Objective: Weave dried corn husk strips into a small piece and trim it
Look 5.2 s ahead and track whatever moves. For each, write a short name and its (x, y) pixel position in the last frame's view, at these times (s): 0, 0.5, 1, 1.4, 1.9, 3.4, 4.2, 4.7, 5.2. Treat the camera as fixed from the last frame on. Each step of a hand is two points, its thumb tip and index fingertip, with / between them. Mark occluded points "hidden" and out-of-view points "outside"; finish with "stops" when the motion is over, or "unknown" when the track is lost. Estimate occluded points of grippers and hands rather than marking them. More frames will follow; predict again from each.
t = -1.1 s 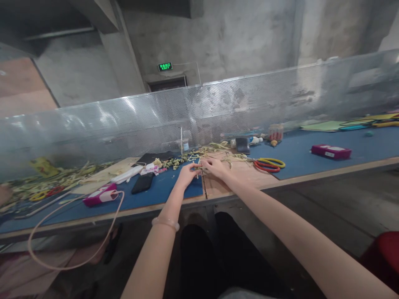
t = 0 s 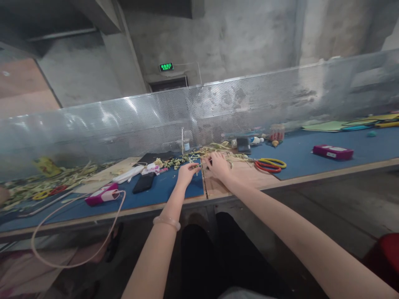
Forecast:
left hand: (199, 168)/(199, 165) (199, 168)/(199, 165) (199, 167)/(198, 167) (198, 166)/(197, 166) (199, 164)/(197, 165) (203, 170)/(201, 167) (205, 169)/(198, 164) (201, 167)/(197, 160) (198, 164)/(189, 157)
right hand: (205, 159)/(208, 162) (201, 173)/(202, 175) (203, 173)/(202, 174) (203, 172)/(203, 174) (204, 168)/(205, 171) (205, 165)/(208, 169) (203, 161)/(205, 164) (200, 161)/(200, 168) (199, 168)/(197, 166)

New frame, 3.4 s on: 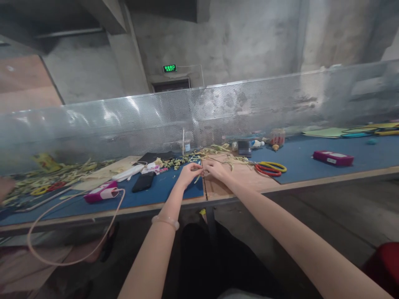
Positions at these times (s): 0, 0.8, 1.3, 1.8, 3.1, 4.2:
left hand: (204, 171)/(202, 169) (205, 170)/(199, 165) (202, 168)/(198, 161) (199, 165)/(190, 158) (201, 166)/(199, 168) (203, 167)/(202, 167)
right hand: (206, 166)/(209, 171) (204, 162)/(206, 166) (201, 162)/(201, 169) (200, 169)/(197, 167) (202, 165)/(203, 167) (201, 167)/(202, 169)

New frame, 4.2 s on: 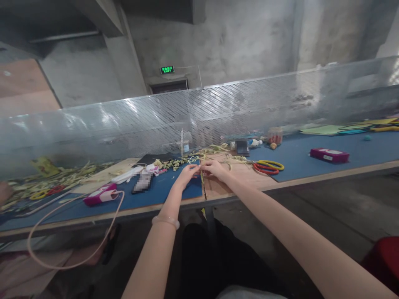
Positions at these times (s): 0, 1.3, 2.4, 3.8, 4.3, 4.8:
right hand: (199, 168)/(201, 170) (200, 166)/(202, 168) (202, 168)/(203, 174) (189, 164)/(191, 166) (186, 167)/(188, 167) (200, 153)/(199, 157)

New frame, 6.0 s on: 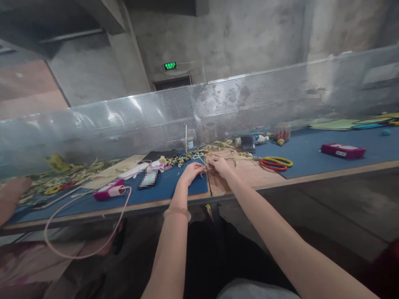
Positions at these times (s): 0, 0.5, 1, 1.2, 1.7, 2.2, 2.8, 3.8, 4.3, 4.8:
small woven corn husk piece: (206, 169) (210, 168) (213, 169) (213, 170) (214, 169) (214, 169) (214, 169) (211, 170) (212, 170) (215, 170)
left hand: (205, 168)/(203, 168) (207, 169)/(207, 171) (208, 171)/(210, 173) (209, 173)/(211, 174) (210, 172)/(211, 175) (213, 171)/(212, 174) (213, 169)/(213, 173) (209, 165)/(208, 169) (213, 171)/(210, 169) (215, 174)/(212, 171)
right hand: (207, 160)/(211, 165) (212, 164)/(214, 169) (215, 168)/(221, 173) (217, 167)/(221, 172) (218, 165)/(222, 170) (219, 161)/(218, 165) (218, 163)/(220, 167) (214, 172)/(211, 166) (213, 168)/(211, 167) (217, 164)/(221, 170)

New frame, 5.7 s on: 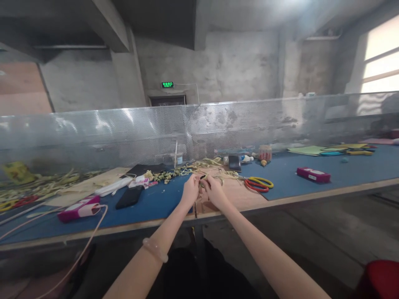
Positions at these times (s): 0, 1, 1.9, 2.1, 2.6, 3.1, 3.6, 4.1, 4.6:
left hand: (200, 177)/(202, 183) (201, 176)/(203, 179) (209, 183)/(206, 183) (208, 183)/(204, 183) (205, 181)/(203, 180) stops
right hand: (204, 182)/(204, 187) (210, 177)/(211, 184) (211, 181)/(210, 181) (210, 181)/(209, 180) (207, 184)/(205, 180) stops

